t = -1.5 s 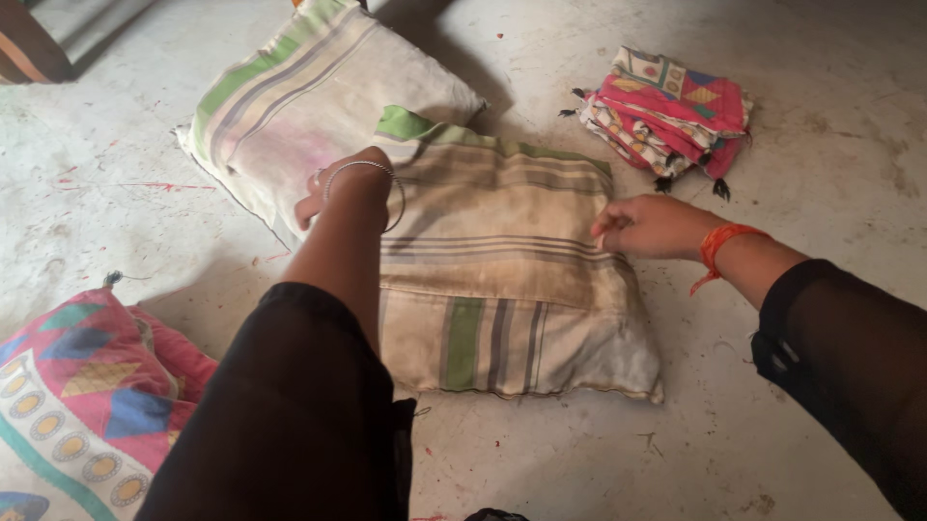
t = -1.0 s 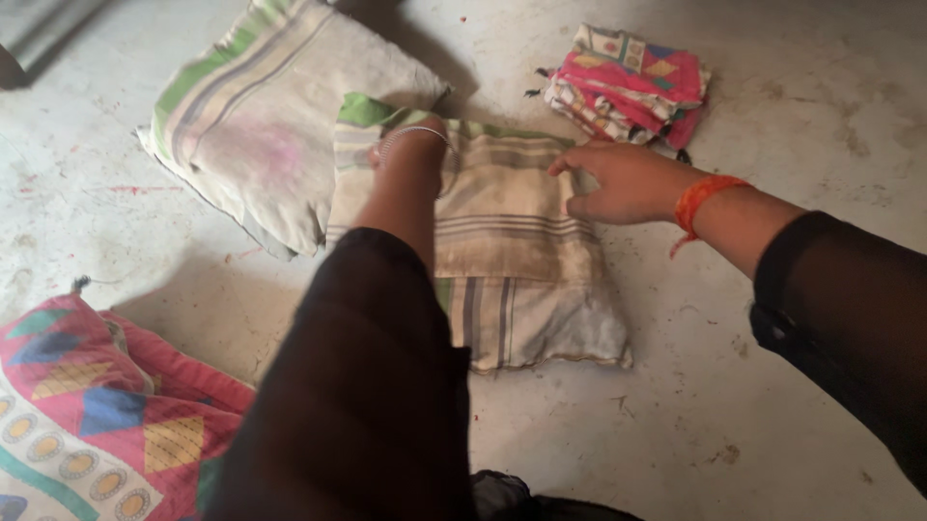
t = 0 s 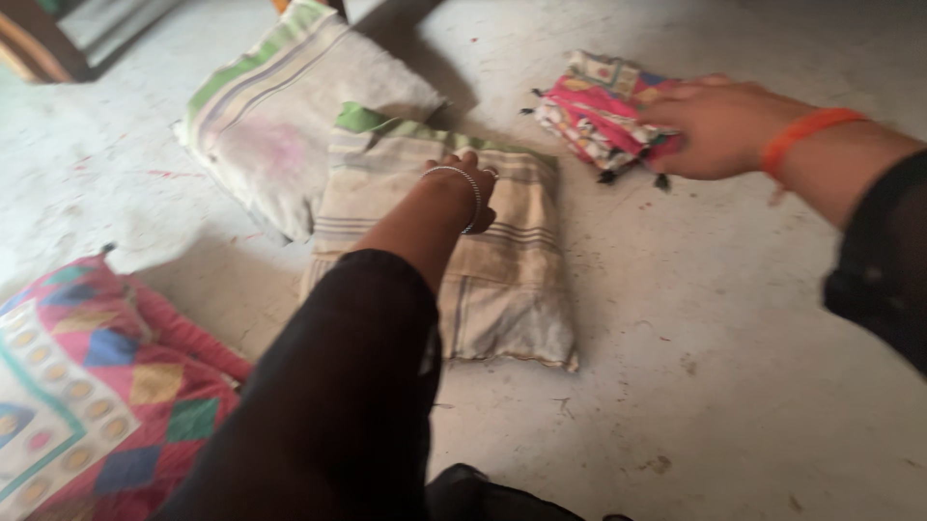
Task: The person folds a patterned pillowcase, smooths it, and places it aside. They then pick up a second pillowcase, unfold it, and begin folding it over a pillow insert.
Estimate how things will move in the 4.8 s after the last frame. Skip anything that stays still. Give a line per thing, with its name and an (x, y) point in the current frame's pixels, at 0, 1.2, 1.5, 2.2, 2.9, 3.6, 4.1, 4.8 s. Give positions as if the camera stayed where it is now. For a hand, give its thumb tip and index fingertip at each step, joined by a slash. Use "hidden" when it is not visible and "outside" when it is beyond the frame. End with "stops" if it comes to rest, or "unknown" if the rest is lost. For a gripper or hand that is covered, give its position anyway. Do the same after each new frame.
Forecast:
pink and white pillowcase with yellow circles: (611, 98) (611, 98) (611, 98) (631, 98) (646, 84) (633, 82) (632, 138) (653, 156)
left hand: (488, 217)/(489, 175) (521, 218)/(486, 170) (519, 223)/(484, 175) (519, 219)/(484, 172) (522, 213)/(488, 167) (572, 191)/(542, 148) (604, 122)/(587, 138) (563, 154)/(562, 169)
right hand: (657, 169)/(641, 116) (620, 169)/(633, 120) (631, 165)/(648, 133) (653, 149)/(687, 119) (704, 131)/(723, 113) (671, 73)/(674, 44) (642, 105)/(647, 93) (693, 63)/(719, 62)

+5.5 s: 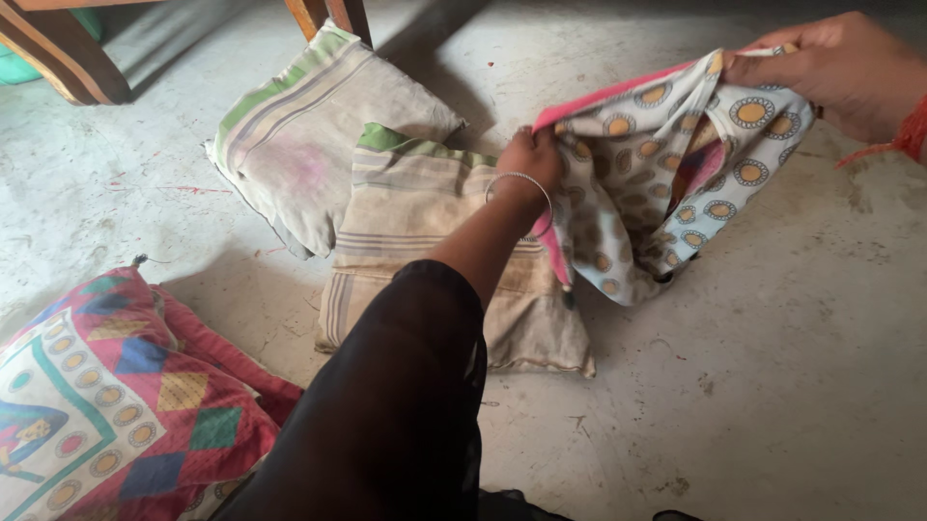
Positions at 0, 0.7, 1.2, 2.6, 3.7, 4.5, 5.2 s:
pink and white pillowcase with yellow circles: (659, 174) (676, 217) (694, 215) (696, 180) (684, 172) (739, 227) (726, 243)
left hand: (550, 119)/(540, 130) (511, 230)/(514, 190) (512, 182)/(491, 147) (670, 276)/(629, 289) (569, 19)/(552, 31) (719, 112)/(699, 116) (615, 254)/(611, 190)
right hand: (727, 74)/(726, 72) (782, 144)/(790, 126) (806, 147)/(804, 141) (734, 74)/(725, 61) (793, 147)/(774, 143) (867, 238)/(883, 240) (746, 246)/(745, 225)

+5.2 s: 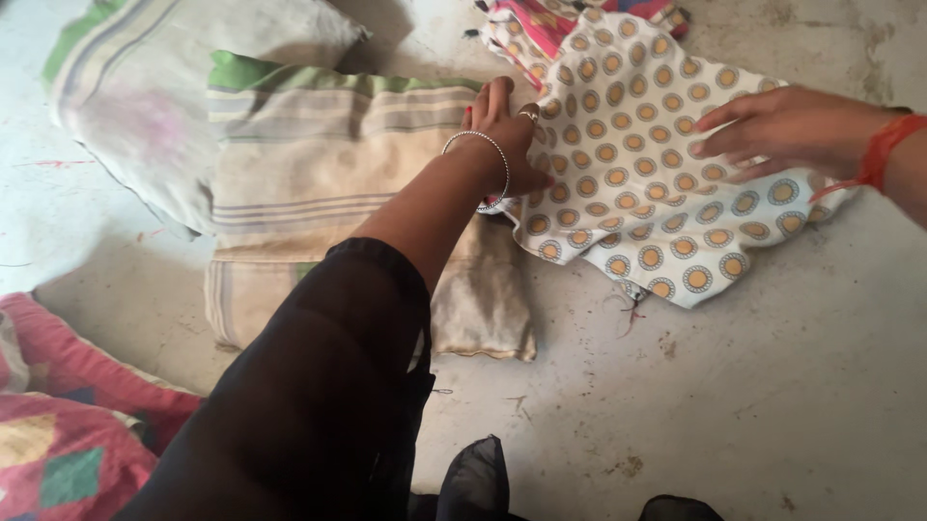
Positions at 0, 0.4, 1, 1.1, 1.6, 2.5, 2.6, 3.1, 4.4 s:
pink and white pillowcase with yellow circles: (666, 166) (666, 166) (660, 153) (654, 158) (654, 159) (642, 148) (644, 156) (646, 174) (657, 209)
left hand: (552, 190)/(539, 112) (527, 209)/(475, 164) (534, 147)/(531, 136) (538, 120)/(509, 124) (562, 141)/(552, 153) (505, 116)/(441, 97) (512, 149)/(485, 84) (470, 213)/(471, 165) (536, 208)/(505, 140)
right hand: (697, 156)/(698, 130) (583, 241)/(576, 200) (541, 223)/(548, 183) (554, 186)/(556, 181) (601, 109)/(582, 105) (627, 244)/(626, 229) (615, 292)/(634, 271) (614, 311)/(627, 297) (621, 218)/(616, 173)

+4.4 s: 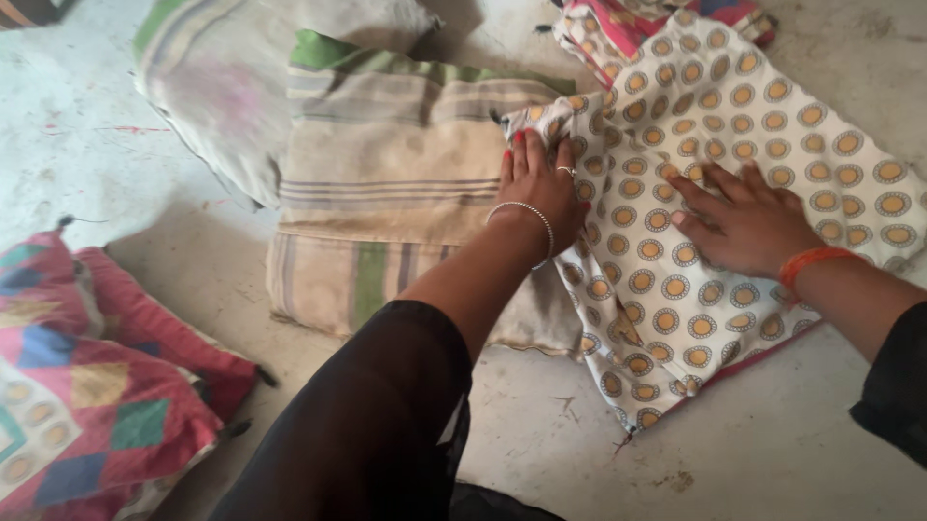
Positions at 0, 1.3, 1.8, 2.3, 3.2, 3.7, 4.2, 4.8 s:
beige striped pillow insert with green edge: (427, 195) (427, 195) (427, 195) (427, 195) (415, 198) (394, 193) (379, 215) (415, 276)
pink and white pillowcase with yellow circles: (717, 217) (752, 243) (763, 222) stops
left hand: (587, 206)/(562, 133) (582, 204)/(588, 165) (587, 216)/(590, 162) (561, 251)/(565, 201) (540, 242)/(548, 213) (481, 237)/(488, 213) (485, 253)/(481, 216) (576, 241)/(554, 217)
right hand: (675, 224)/(675, 176) (835, 160)/(855, 156) (683, 162)/(701, 117) (633, 208)/(637, 154) (593, 275)/(588, 221) (545, 289)/(551, 233) (539, 324)/(547, 273) (559, 266)/(549, 263)

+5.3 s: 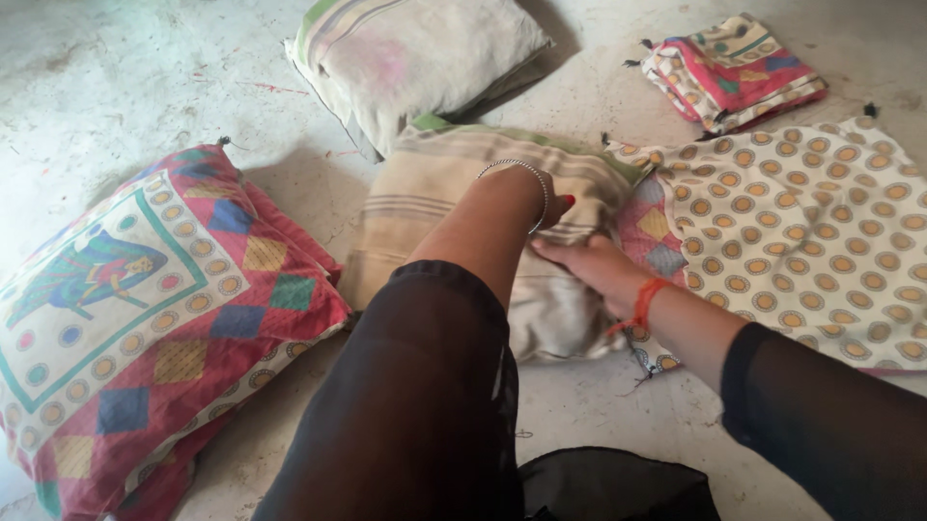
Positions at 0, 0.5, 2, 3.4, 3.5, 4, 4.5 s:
pink and white pillowcase with yellow circles: (782, 246) (779, 248) (788, 255) (767, 260) (762, 264) (758, 263) (771, 258)
left hand: (573, 206)/(540, 202) (590, 233)/(580, 192) (665, 346)/(638, 263) (716, 208)/(696, 156) (712, 200)/(698, 149) (687, 200)/(689, 151) (620, 194)/(644, 129)
right hand: (539, 244)/(551, 252) (613, 258)/(625, 235) (724, 301)/(725, 259) (747, 194)/(765, 161) (739, 188)/(759, 156) (757, 177)/(777, 155) (680, 227)/(677, 189)

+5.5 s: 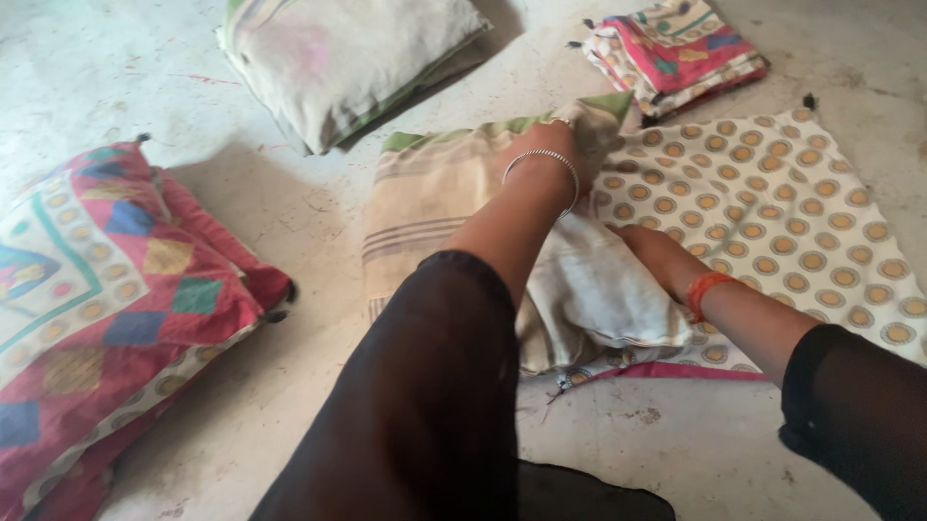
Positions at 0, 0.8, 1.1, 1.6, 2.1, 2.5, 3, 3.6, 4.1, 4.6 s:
beige striped pillow insert with green edge: (500, 239) (468, 238) (473, 239) (468, 237) (468, 235) (467, 234) (469, 232) (469, 233) (465, 236) (469, 241)
pink and white pillowcase with yellow circles: (739, 246) (728, 243) (733, 242) (718, 238) (719, 238) (720, 234) (723, 231) (720, 224) (726, 232) (733, 238)
left hand: (575, 178)/(562, 144) (549, 177)/(533, 148) (558, 190)/(534, 148) (562, 180)/(550, 152) (578, 204)/(581, 152) (588, 231)/(602, 157) (584, 232)/(609, 181) (584, 244)/(616, 205) (589, 235)/(621, 181) (604, 276)/(611, 228)
right hand: (604, 250)/(596, 241) (593, 240)/(585, 227) (593, 244)/(595, 211) (606, 226)/(593, 205) (618, 191)/(627, 189) (628, 190)/(633, 164) (638, 179)/(639, 152) (631, 162)/(612, 131) (636, 245)/(640, 202) (637, 325)/(644, 249)

